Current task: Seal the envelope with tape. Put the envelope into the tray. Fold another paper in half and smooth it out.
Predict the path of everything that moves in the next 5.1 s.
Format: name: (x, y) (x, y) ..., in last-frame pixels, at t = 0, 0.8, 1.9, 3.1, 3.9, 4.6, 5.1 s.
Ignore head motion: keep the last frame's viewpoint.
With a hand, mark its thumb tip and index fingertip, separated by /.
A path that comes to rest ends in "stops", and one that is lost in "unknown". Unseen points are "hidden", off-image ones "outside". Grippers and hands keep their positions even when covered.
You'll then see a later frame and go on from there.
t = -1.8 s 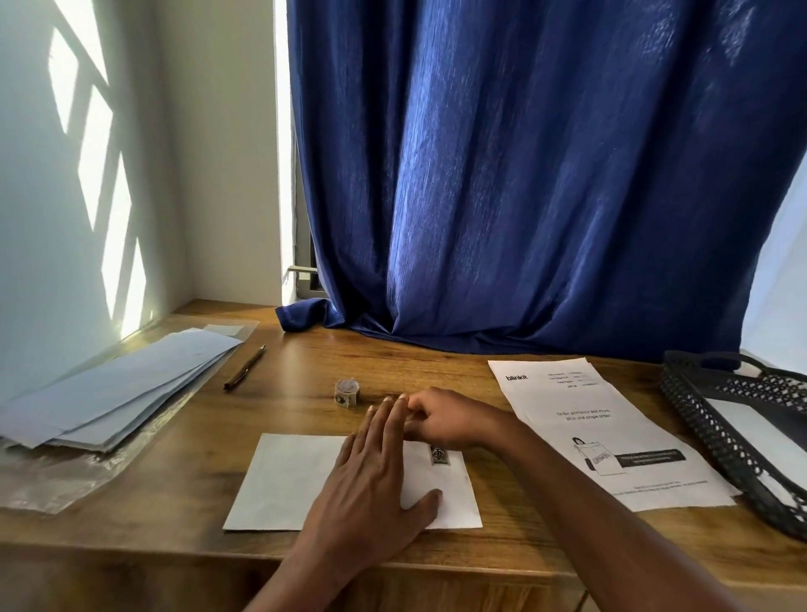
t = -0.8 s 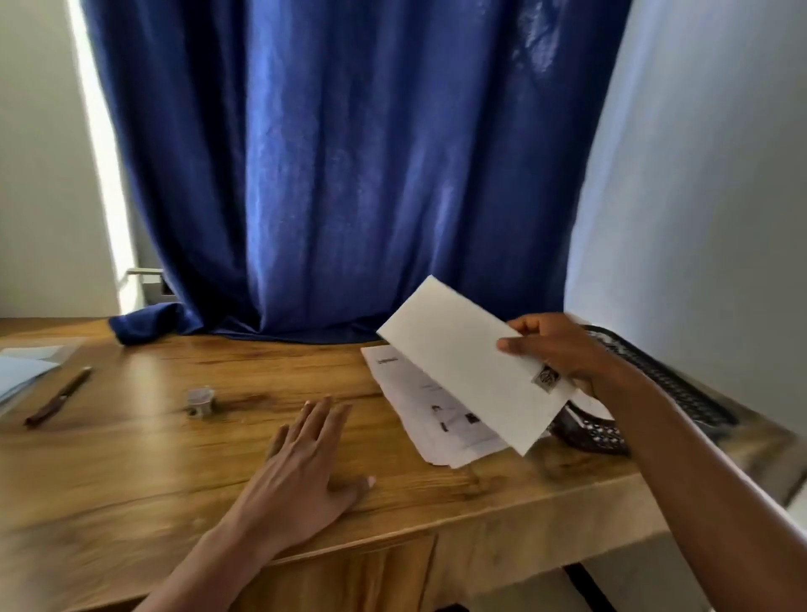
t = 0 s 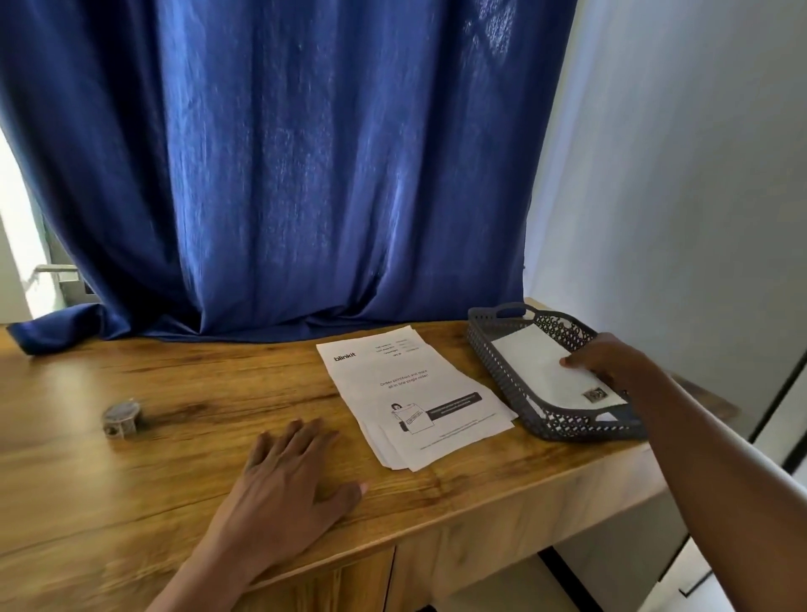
white envelope with stamp: (555, 368) (420, 398) stops
printed blinkit paper sheet: (410, 392) (400, 389) (268, 497) (224, 510) (190, 511) stops
small tape roll: (122, 419) (122, 419) (122, 419) outside outside stops
left hand: (367, 482)/(340, 420) (354, 477)/(339, 421) (193, 478)/(179, 429) (19, 416)/outside (183, 487)/(183, 432) (180, 491)/(177, 432) (180, 489)/(186, 433)
right hand: (565, 370)/(578, 364) (398, 461)/(398, 432) (212, 407)/(201, 417) (196, 525)/(202, 485) (203, 475)/(202, 438) (168, 477)/(177, 428) (253, 444)/(271, 398)

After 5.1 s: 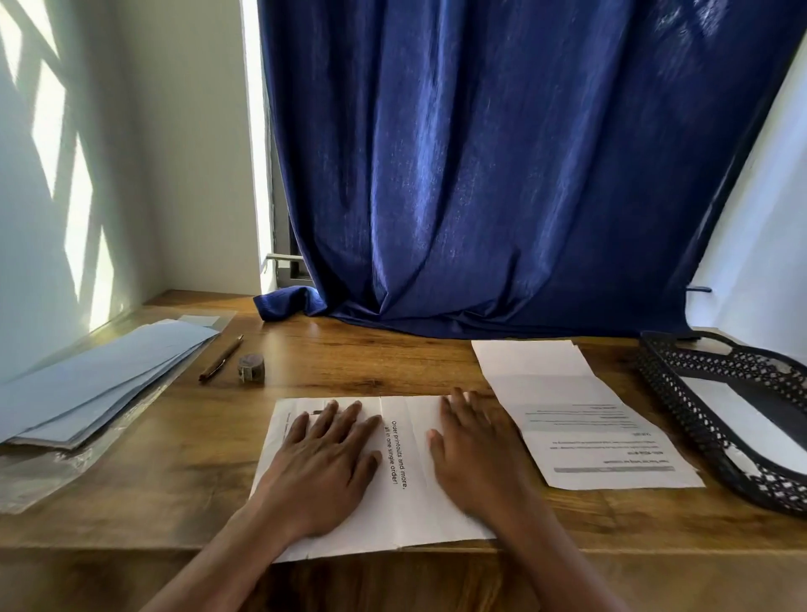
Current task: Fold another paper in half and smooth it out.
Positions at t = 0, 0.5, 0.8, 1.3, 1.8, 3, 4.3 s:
printed blinkit paper sheet: (391, 473) (388, 474) (395, 468) (397, 464) (396, 465) (376, 478) (375, 441)
left hand: (375, 448)/(377, 403) (371, 447)/(377, 404) (379, 440)/(385, 401) (397, 461)/(391, 411) (405, 440)/(388, 387) (291, 537)/(299, 478) (354, 455)/(361, 399)
right hand: (430, 425)/(442, 388) (437, 459)/(444, 413) (438, 456)/(450, 411) (439, 456)/(452, 410) (439, 457)/(452, 409) (418, 564)/(382, 510) (400, 424)/(393, 391)

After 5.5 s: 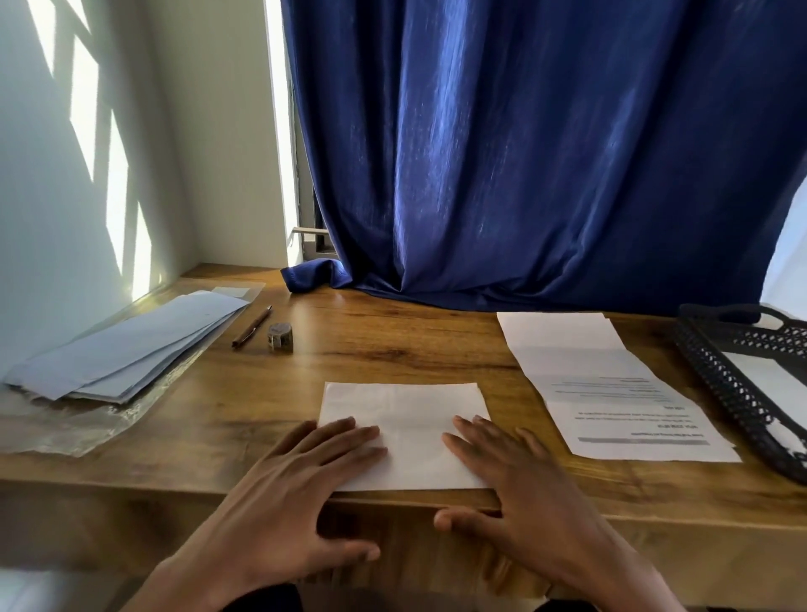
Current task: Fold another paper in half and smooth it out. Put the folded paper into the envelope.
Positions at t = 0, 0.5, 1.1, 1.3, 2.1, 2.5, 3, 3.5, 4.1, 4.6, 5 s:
printed blinkit paper sheet: (403, 435) (415, 438) (408, 429) (412, 426) (399, 429) (393, 434) (418, 493) (423, 392) (421, 420) (417, 425) (420, 427)
plain white envelope: (126, 341) (126, 341) (126, 341) (126, 341) (126, 341) (126, 341) (126, 341) (126, 341) (126, 341) (170, 320) (126, 251)
left hand: (382, 548)/(396, 442) (352, 462)/(359, 413) (362, 421)/(341, 358) (378, 425)/(371, 363) (356, 430)/(353, 383) (358, 433)/(354, 381) (343, 414)/(336, 373) (358, 426)/(347, 388) (212, 321)/(217, 307) (164, 346)/(148, 340) (83, 239)/(79, 249)
right hand: (441, 518)/(440, 424) (482, 468)/(472, 429) (458, 431)/(479, 373) (455, 419)/(462, 373) (436, 442)/(450, 390) (373, 467)/(387, 391) (459, 507)/(411, 461) (414, 358)/(417, 366) (410, 387)/(424, 366) (408, 389)/(419, 370) (410, 389)/(426, 336)

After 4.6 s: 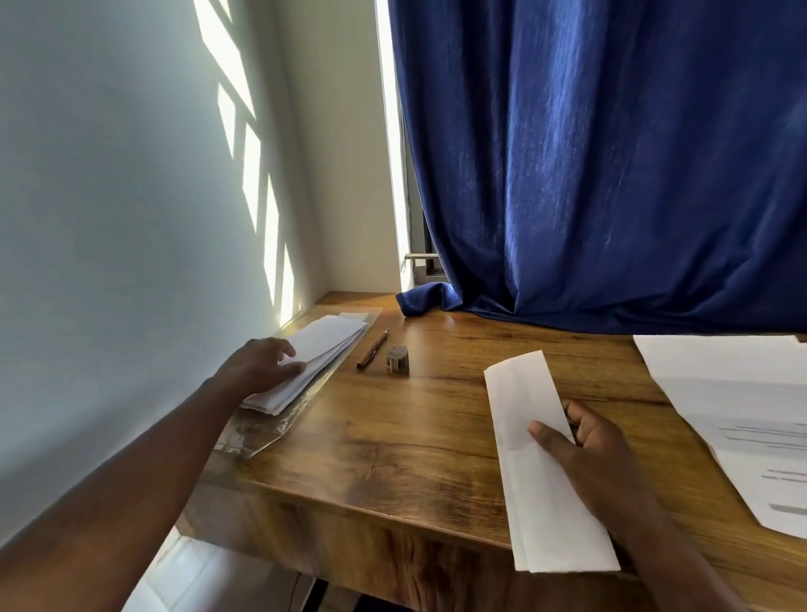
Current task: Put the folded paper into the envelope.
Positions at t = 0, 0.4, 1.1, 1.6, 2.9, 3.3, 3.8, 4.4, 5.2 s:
printed blinkit paper sheet: (542, 461) (547, 464) (572, 524) (651, 560) (656, 569) (656, 568) (660, 572) (655, 575) (760, 468)
plain white envelope: (309, 343) (281, 287) (417, 365) (508, 452) (483, 442) (489, 442) (486, 443) (487, 445) (456, 439)
left hand: (304, 365)/(292, 359) (251, 280)/(248, 287) (397, 393)/(393, 383) (599, 598)/(579, 555) (604, 547)/(581, 392) (606, 564)/(594, 403) (605, 559)/(590, 403) (600, 553)/(585, 398) (592, 516)/(559, 381)
right hand: (530, 421)/(541, 399) (532, 420)/(549, 363) (558, 436)/(519, 445) (599, 432)/(590, 456) (600, 466)/(596, 472) (601, 455)/(594, 457) (591, 460)/(584, 453) (572, 451)/(580, 459) (727, 437)/(730, 372)

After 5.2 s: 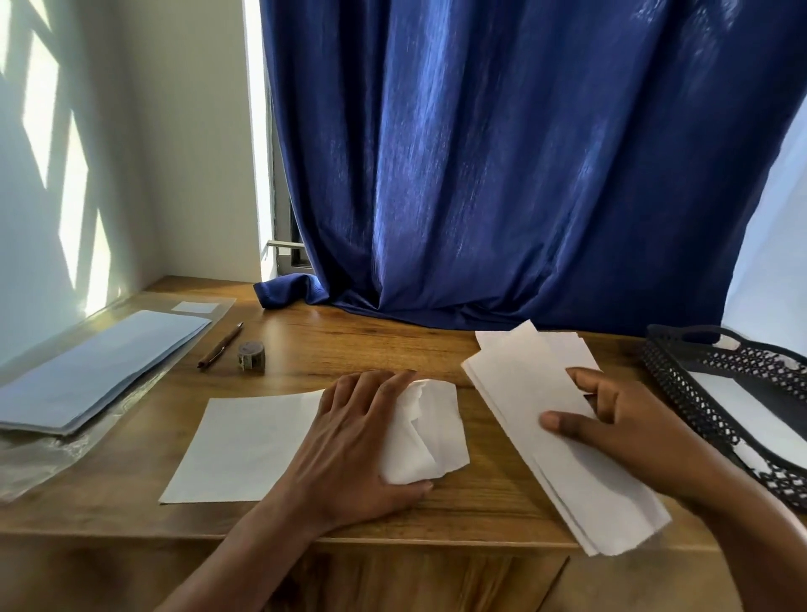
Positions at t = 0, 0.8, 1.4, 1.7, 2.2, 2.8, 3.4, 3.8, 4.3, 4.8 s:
printed blinkit paper sheet: (555, 435) (491, 451) (470, 427) (444, 430) hidden hidden hidden hidden hidden hidden
plain white envelope: (309, 442) (298, 442) (286, 439) (297, 437) (295, 434) (304, 448) (301, 450) (292, 451) (295, 449) (327, 470)
left hand: (437, 496)/(414, 374) (438, 494)/(419, 376) (435, 484)/(410, 369) (438, 490)/(416, 376) (437, 485)/(418, 375) (418, 449)/(413, 399) (409, 446)/(422, 397) (419, 446)/(416, 402) (414, 449)/(414, 400) (381, 478)/(382, 418)
right hand: (536, 414)/(539, 361) (418, 419)/(442, 367) (518, 420)/(517, 438) (441, 432)/(447, 446) (415, 433)/(411, 438) (471, 414)/(466, 410) (431, 459)/(407, 430) (423, 504)/(404, 446) (403, 559)/(411, 446) (421, 570)/(427, 491)

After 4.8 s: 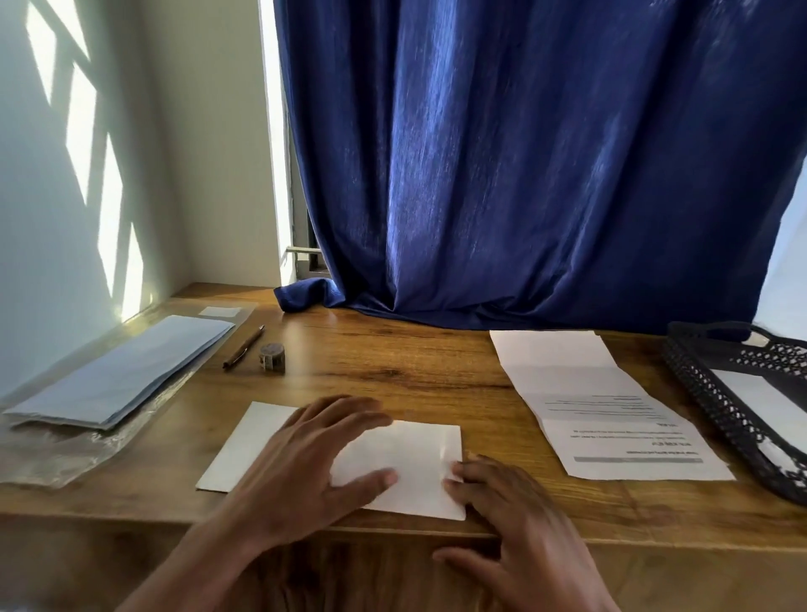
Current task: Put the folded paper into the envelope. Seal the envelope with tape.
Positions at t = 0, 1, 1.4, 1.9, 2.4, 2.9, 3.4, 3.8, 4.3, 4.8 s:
small tape roll: (272, 358) (272, 358) (272, 358) (272, 358) (272, 358) (278, 358) (437, 403) (455, 425) (379, 381) (280, 357)
plain white envelope: (340, 461) (369, 437) (374, 445) (363, 443) (377, 443) stops
left hand: (394, 472)/(395, 415) (298, 409)/(270, 345) (309, 430)/(304, 398) (308, 427)/(304, 399) (300, 365)/(266, 327) (288, 361)/(275, 348) (447, 430)/(442, 392) (463, 452)/(465, 417) (387, 405)/(390, 349) (296, 370)/(282, 330)
right hand: (433, 561)/(440, 486) (467, 408)/(477, 384) (458, 419)/(458, 397) (441, 443)/(453, 406) (441, 442)/(453, 405) (441, 442)/(452, 407) (470, 414)/(469, 393) (472, 422)/(469, 406) (483, 419)/(480, 418) (476, 422)/(475, 421)

